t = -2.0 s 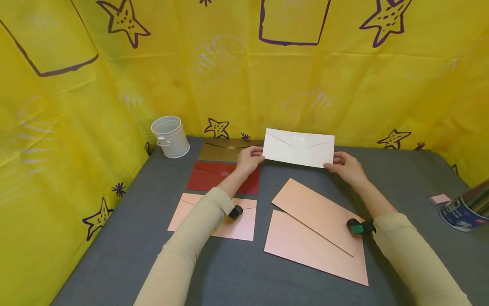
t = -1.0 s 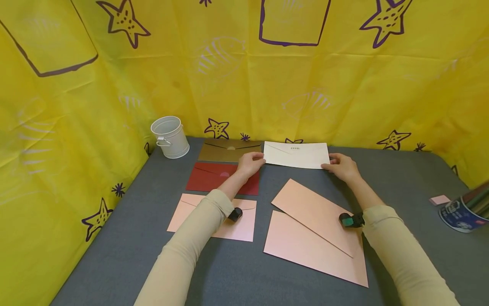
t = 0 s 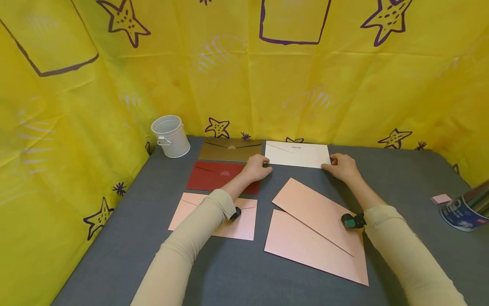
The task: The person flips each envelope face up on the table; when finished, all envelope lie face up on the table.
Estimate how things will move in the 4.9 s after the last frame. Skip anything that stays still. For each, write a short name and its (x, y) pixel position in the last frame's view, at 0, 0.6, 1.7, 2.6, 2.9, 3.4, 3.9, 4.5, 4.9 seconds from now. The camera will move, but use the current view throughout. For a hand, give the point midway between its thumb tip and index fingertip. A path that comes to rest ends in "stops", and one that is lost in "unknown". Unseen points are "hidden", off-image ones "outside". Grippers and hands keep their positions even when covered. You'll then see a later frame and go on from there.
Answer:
peach envelope: (318, 214) (318, 214) (318, 214) (318, 213) (320, 211) (316, 203) (317, 200) stops
left hand: (268, 164) (277, 178) (280, 205) (280, 204) (281, 200) (280, 194) (276, 189) (268, 196) (266, 200)
right hand: (326, 162) (330, 169) (334, 229) (337, 228) (339, 227) (348, 218) (352, 206) (353, 208) (350, 214)

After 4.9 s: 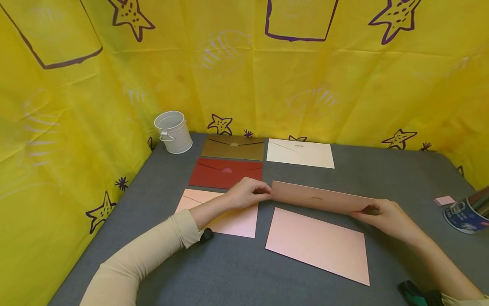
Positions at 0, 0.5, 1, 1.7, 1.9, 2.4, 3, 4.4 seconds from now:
peach envelope: (319, 198) (315, 187) (306, 182) stops
left hand: (269, 198) (268, 191) (265, 182) (263, 183) (264, 184) (264, 184) (267, 186) (279, 229)
right hand: (353, 214) (351, 207) (345, 193) (340, 191) (339, 191) (337, 192) (337, 194) (341, 231)

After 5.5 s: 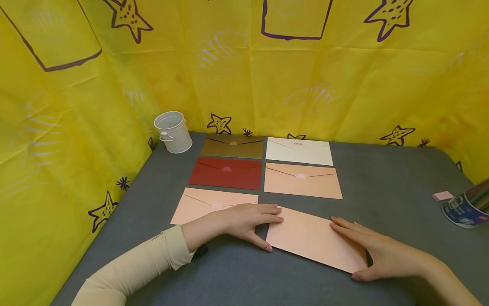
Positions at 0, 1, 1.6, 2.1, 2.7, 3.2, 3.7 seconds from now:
pink envelope: (316, 241) (320, 225) (322, 210) (320, 207) (309, 214) (306, 217) (307, 219)
left hand: (274, 238) (278, 223) (278, 198) (273, 199) (265, 196) (263, 202) (262, 205)
right hand: (339, 250) (351, 237) (363, 221) (362, 221) (348, 218) (344, 220) (344, 220)

